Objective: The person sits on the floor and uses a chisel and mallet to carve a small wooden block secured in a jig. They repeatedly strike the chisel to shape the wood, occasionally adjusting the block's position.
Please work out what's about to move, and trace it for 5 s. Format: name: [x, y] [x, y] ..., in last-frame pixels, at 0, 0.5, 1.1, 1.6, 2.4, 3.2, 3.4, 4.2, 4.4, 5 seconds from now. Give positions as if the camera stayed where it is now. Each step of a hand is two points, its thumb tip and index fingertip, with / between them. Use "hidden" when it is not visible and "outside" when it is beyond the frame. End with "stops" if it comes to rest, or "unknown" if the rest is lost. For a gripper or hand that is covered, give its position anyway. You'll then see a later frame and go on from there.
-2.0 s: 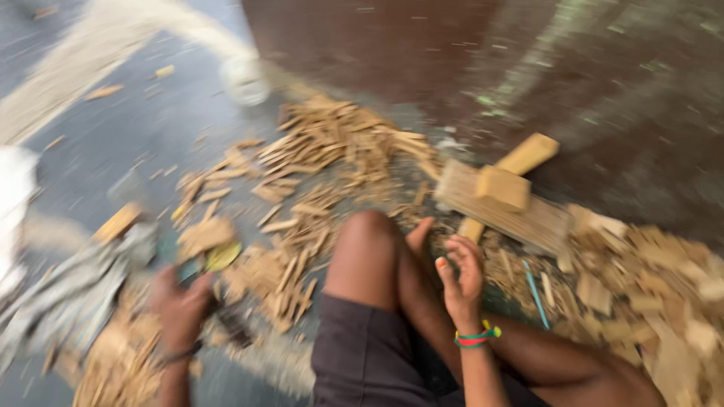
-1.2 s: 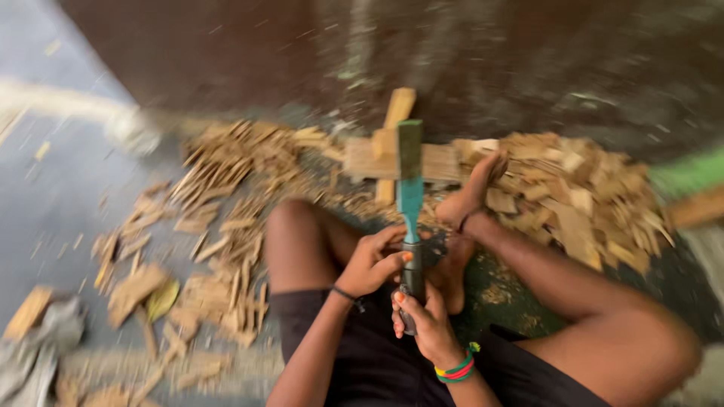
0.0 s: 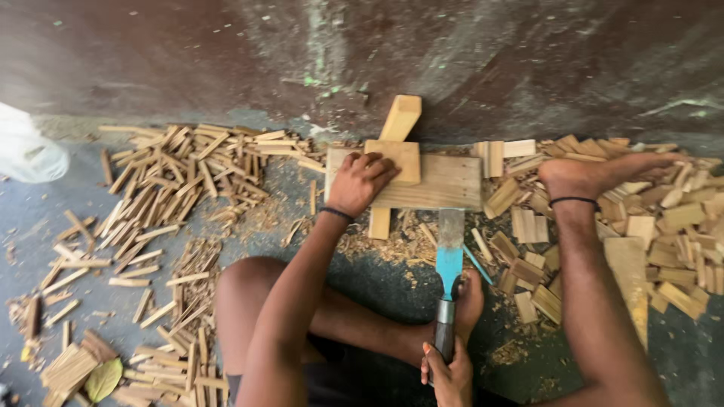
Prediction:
chisel with teal blade and dark handle: [448, 289] [459, 273] [443, 275] [441, 270] [437, 260] [438, 268] [447, 267] [441, 269] [438, 268] [446, 271]
thin wooden stick: hidden hidden hidden hidden hidden hidden [284, 173] [399, 167] [393, 167] [388, 167]
left hand: [378, 177]/[396, 164] [360, 204]/[356, 159] [372, 250]/[384, 205] [377, 253]/[384, 207] [124, 234]/[119, 228] [174, 196]/[180, 186] [283, 192]/[292, 183] [386, 171]/[402, 168] [383, 175]/[385, 153] [388, 192]/[377, 165]
right hand: [429, 342]/[433, 336] [433, 325]/[440, 322] [421, 325]/[429, 319] [422, 323]/[432, 317] [414, 293]/[430, 281] [419, 313]/[444, 286] [422, 320]/[446, 296] [421, 319]/[437, 300] [419, 318]/[434, 299] [434, 316]/[456, 294]

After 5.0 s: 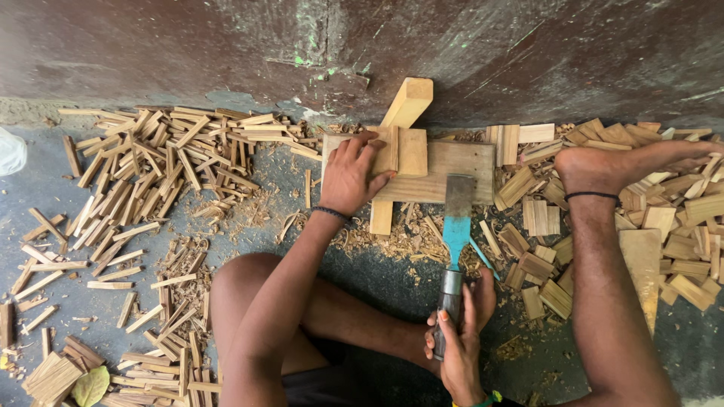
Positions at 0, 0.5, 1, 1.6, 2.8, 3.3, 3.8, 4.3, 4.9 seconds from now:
chisel with teal blade and dark handle: [455, 262] [439, 262] [411, 269] [415, 269] [401, 237] [411, 221] [466, 256] [436, 251] [435, 251]
left hand: [392, 175]/[379, 144] [407, 186]/[379, 137] [449, 271]/[427, 263] [450, 273]/[429, 262] [442, 227]/[443, 223] [460, 209]/[447, 199] [389, 175]/[379, 151] [393, 171]/[384, 148] [401, 173]/[379, 144]
right hand: [442, 312]/[464, 286] [433, 315]/[454, 285] [425, 317]/[431, 289] [427, 312]/[431, 286] [396, 282]/[414, 254] [411, 260]/[420, 233] [468, 295]/[481, 271] [439, 293]/[449, 269] [437, 294]/[450, 268]

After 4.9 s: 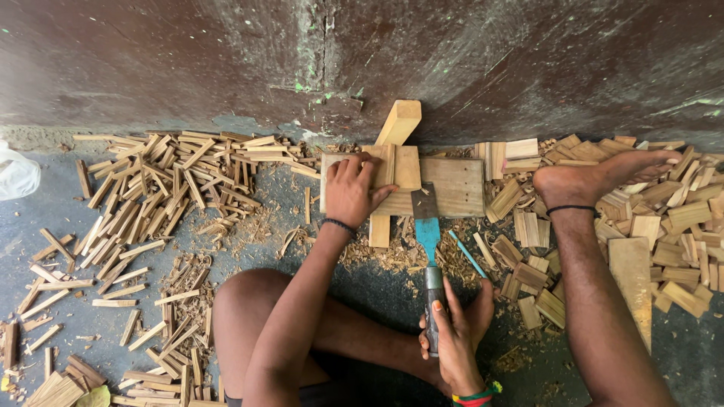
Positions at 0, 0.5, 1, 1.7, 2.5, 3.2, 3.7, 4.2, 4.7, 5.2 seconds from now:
chisel with teal blade and dark handle: [431, 263] [451, 265] [417, 282] [410, 278] [400, 260] [406, 243] [402, 234] [427, 278] [408, 283] [408, 283]
thin wooden stick: [390, 164] [361, 156] stops
left hand: [395, 189]/[374, 163] [409, 202]/[376, 153] [458, 278]/[441, 261] [445, 264]/[425, 258] [435, 257]/[426, 245] [440, 241]/[432, 223] [437, 229]/[429, 221] [467, 271]/[450, 261] [444, 268]/[431, 263] [444, 269]/[428, 264]
right hand: [435, 305]/[447, 279] [457, 305]/[470, 280] [426, 326]/[435, 298] [419, 322]/[427, 294] [393, 307]/[415, 281] [403, 284]/[420, 259] [400, 273]/[413, 249] [434, 318]/[445, 293] [417, 323]/[426, 293] [416, 323]/[427, 294]

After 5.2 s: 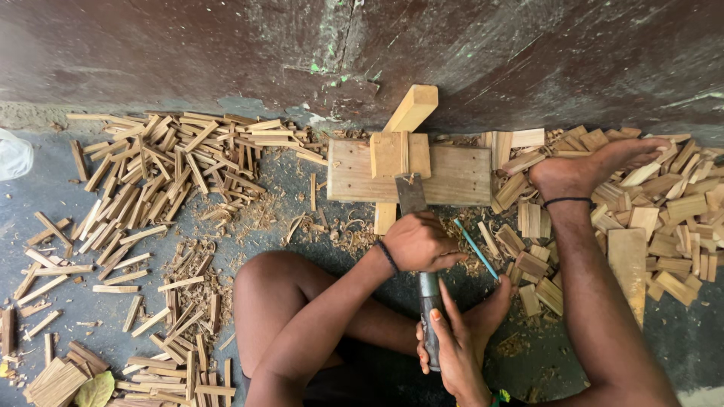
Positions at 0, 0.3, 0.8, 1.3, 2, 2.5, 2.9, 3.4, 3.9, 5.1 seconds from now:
chisel with teal blade and dark handle: [425, 271] [429, 269] [428, 264] [419, 262] [420, 226] [427, 245] [488, 271] [486, 270] [478, 268] [419, 248]
thin wooden stick: [404, 153] [404, 153] [404, 153] [404, 153] [404, 153] [404, 153] [404, 153] [441, 142] [419, 147] [402, 148]
left hand: [463, 258]/[446, 253] [466, 256]/[448, 251] [463, 251]/[451, 246] [456, 249]/[446, 243] [457, 215]/[441, 209] [467, 233]/[447, 227] [435, 196]/[430, 172] [418, 177]/[420, 155] [410, 177]/[414, 146] [464, 245]/[443, 231]
right hand: [434, 312]/[443, 283] [439, 309]/[444, 281] [439, 307]/[445, 279] [421, 305]/[432, 274] [425, 269]/[433, 241] [434, 290]/[440, 260] [486, 315]/[496, 289] [489, 311]/[498, 290] [479, 309]/[492, 288] [426, 290]/[432, 266]

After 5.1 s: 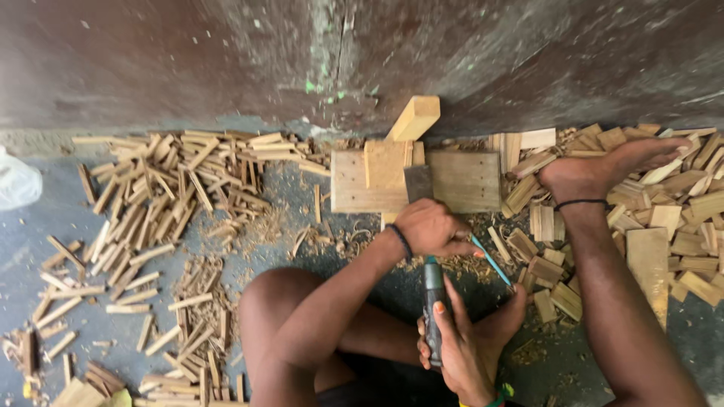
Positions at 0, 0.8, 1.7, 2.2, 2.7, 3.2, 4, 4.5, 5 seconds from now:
chisel with teal blade and dark handle: [430, 260] [432, 237] [461, 261] [451, 262] [456, 270] [439, 279] [434, 275] [430, 278] [453, 264]
left hand: [477, 257]/[454, 241] [477, 222]/[461, 211] [415, 190]/[413, 159] [412, 183]/[397, 167] [422, 200]/[404, 161] [479, 273]/[458, 259] [475, 267]/[456, 257] [470, 262]/[462, 255] [485, 239]/[471, 237]
right hand: [438, 305]/[444, 277] [425, 278]/[440, 252] [461, 297]/[469, 278] [454, 305]/[465, 279] [463, 315]/[470, 287] [451, 324]/[454, 291] [449, 317]/[449, 288] [438, 321]/[445, 291] [473, 308]/[472, 276]

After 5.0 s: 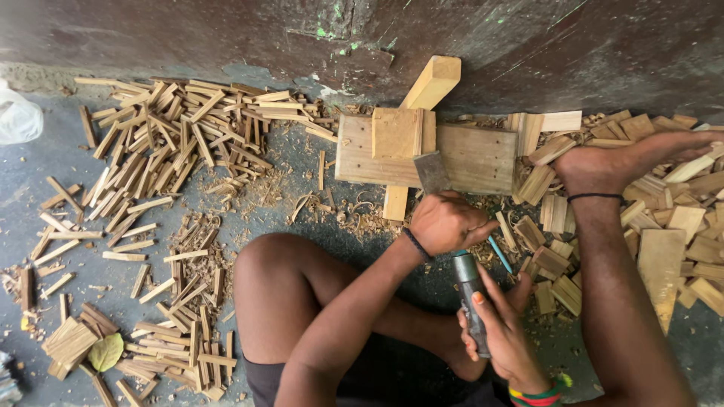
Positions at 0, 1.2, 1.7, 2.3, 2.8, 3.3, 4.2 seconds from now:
chisel with teal blade and dark handle: [458, 251] [426, 256] [431, 221] [446, 218] [452, 268] [451, 263] [443, 257]
left hand: [494, 228]/[480, 225] [466, 240]/[447, 234] [466, 214]/[450, 208] [487, 210]/[468, 199] [491, 259]/[467, 246] [493, 252]/[471, 241] [485, 238]/[458, 232]
right hand: [474, 297]/[476, 265] [428, 300]/[437, 270] [428, 269]/[442, 241] [451, 260]/[454, 231] [461, 309]/[468, 279] [464, 310]/[470, 276] [443, 303]/[457, 271]

